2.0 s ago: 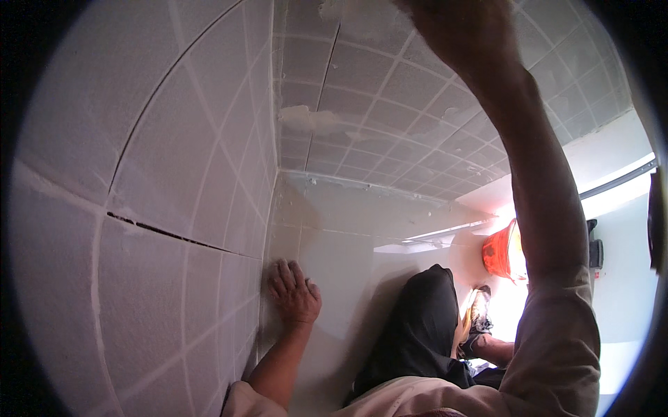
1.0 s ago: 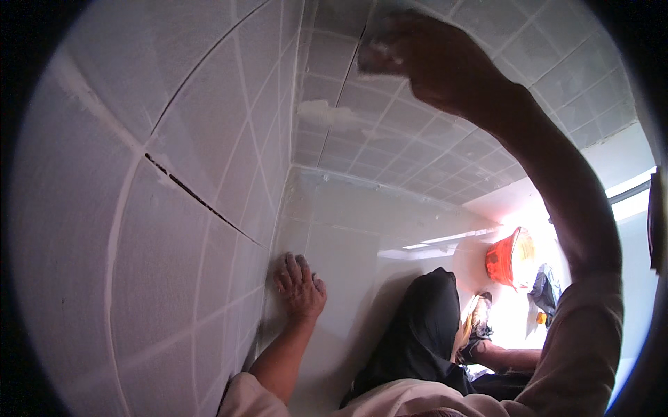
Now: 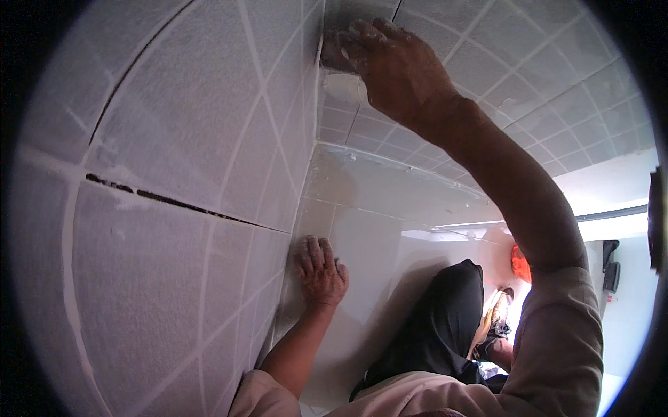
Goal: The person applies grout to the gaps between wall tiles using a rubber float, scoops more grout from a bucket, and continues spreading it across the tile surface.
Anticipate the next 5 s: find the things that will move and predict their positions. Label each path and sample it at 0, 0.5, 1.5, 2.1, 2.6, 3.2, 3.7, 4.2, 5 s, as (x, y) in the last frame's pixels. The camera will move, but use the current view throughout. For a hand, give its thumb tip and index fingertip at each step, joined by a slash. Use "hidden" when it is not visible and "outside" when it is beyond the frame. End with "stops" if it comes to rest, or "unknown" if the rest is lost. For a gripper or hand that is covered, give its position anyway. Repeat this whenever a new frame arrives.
grout-covered rubber float: (342, 52) (379, 144) (343, 179) (337, 153) (339, 159) (333, 176) (335, 150) (306, 129) (337, 145)
left hand: (340, 263)/(323, 240) (341, 262)/(324, 240) (337, 264)/(322, 241) (334, 266)/(320, 244) (334, 266)/(320, 243) (335, 265)/(323, 242) (334, 268)/(320, 244) (330, 273)/(317, 249) (330, 273)/(316, 249)
right hand: (366, 58)/(346, 41) (382, 149)/(370, 135) (352, 171)/(348, 173) (341, 156)/(338, 147) (342, 161)/(334, 152) (340, 174)/(333, 162) (345, 151)/(336, 138) (325, 132)/(316, 116) (339, 145)/(331, 130)

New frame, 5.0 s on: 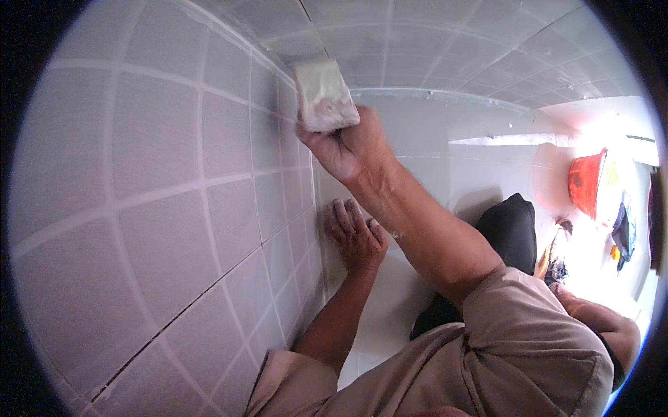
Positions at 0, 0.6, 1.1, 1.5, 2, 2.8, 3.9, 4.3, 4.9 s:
grout-covered rubber float: (326, 96) (332, 80) (401, 98) (371, 23) outside outside outside outside hidden
left hand: (371, 227)/(350, 206) (374, 219)/(352, 199) (379, 217)/(354, 197) (380, 212)/(355, 194) stops
right hand: (329, 95)/(312, 82) (336, 79)/(322, 68) (418, 76)/(395, 40) (394, 46)/(371, 25) outside outside outside (339, 29)/(337, 15) unknown

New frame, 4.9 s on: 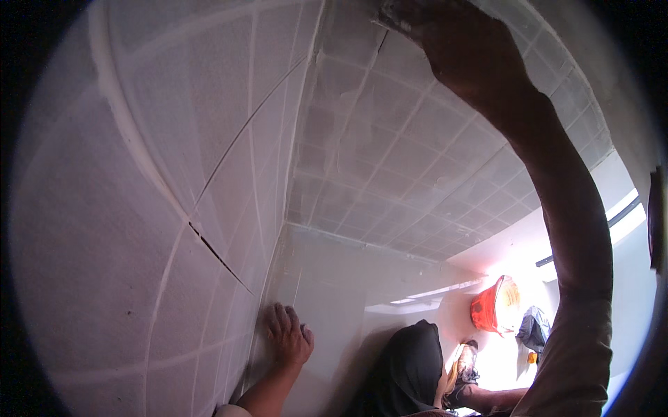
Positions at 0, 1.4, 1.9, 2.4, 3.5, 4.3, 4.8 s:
grout-covered rubber float: (397, 18) (448, 32) (390, 38) (376, 47) (411, 54) (345, 224) (316, 244)
right hand: (431, 31)/(407, 11) (458, 37)/(446, 14) (418, 60)/(402, 38) (397, 73)/(388, 60) (415, 40)/(421, 34) (347, 227)/(353, 223) (316, 251)/(315, 244)

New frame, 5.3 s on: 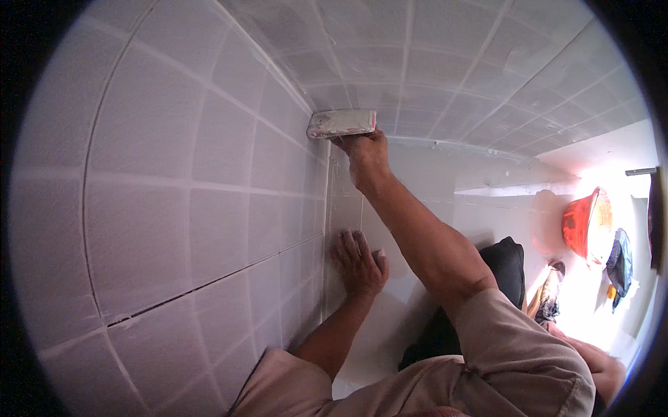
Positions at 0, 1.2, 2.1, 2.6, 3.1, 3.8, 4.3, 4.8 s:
grout-covered rubber float: (342, 123) (449, 161) (504, 92) (570, 157) (512, 106) hidden hidden hidden
right hand: (344, 130)/(342, 118) (450, 168)/(453, 156) (514, 100)/(512, 89) (569, 162)/(576, 153) (518, 127)/(522, 104) unknown

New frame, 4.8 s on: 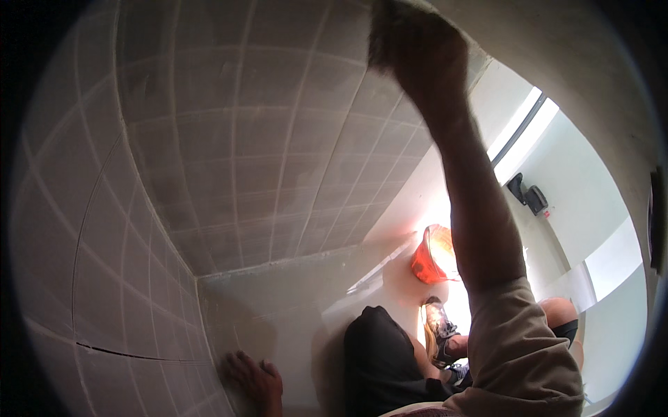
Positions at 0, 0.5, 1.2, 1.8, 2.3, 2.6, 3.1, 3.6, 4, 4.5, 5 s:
grout-covered rubber float: (382, 36) (384, 175) (318, 228) (383, 213) (379, 225) (377, 231) (353, 265) (443, 237) (428, 257) (425, 262) (404, 265)
orange plastic bucket: (435, 254) (435, 254) (435, 254) (435, 254) (435, 254) (435, 254) (435, 254) (435, 254) (435, 254) (436, 255) (430, 271)
left hand: (265, 365)/(238, 354) (267, 360)/(241, 350) (263, 362)/(236, 351) (261, 362)/(238, 351) (258, 363)/(234, 353) (257, 363)/(233, 353) (252, 366)/(231, 355) (235, 363)/(219, 355) (328, 306)/(314, 303) (430, 270)/(420, 271) (424, 302)/(418, 295)
right hand: (391, 25)/(396, 25) (383, 176)/(379, 162) (323, 234)/(320, 218) (389, 215)/(386, 207) (385, 220)/(378, 214) (376, 231)/(371, 223) (362, 252)/(350, 252) (442, 232)/(439, 237) (431, 250)/(431, 251) (434, 259)/(431, 260) (411, 275)/(408, 273)

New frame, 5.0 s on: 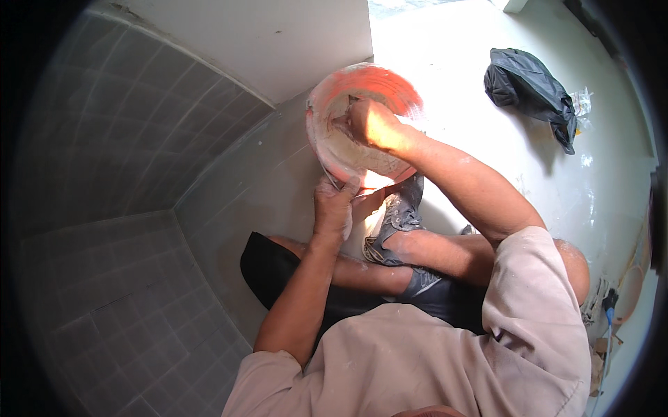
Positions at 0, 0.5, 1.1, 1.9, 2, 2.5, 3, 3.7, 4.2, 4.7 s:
grout-covered rubber float: (343, 118) (389, 116) (380, 137) (263, 194) (256, 202) (189, 273) (169, 269) (183, 268) (205, 303) (214, 264)
orange plastic bucket: (365, 126) (365, 123) (383, 122) (361, 121) stops
left hand: (357, 177)/(353, 165) (361, 175)/(353, 170) (379, 172)/(372, 169) (305, 346)/(305, 346) (310, 348)/(311, 348) (318, 346)/(320, 349) (321, 353)/(319, 357) (324, 343)/(322, 348) (321, 352)/(320, 358) (319, 352)/(317, 357)
right hand: (356, 131)/(357, 126) (352, 139)/(346, 127) (372, 119)/(373, 125) (265, 178)/(255, 192) (257, 186)/(248, 199) (189, 270)/(184, 264) (170, 266)/(173, 268) (185, 265)/(190, 269) (204, 296)/(212, 302) (212, 262)/(216, 269)

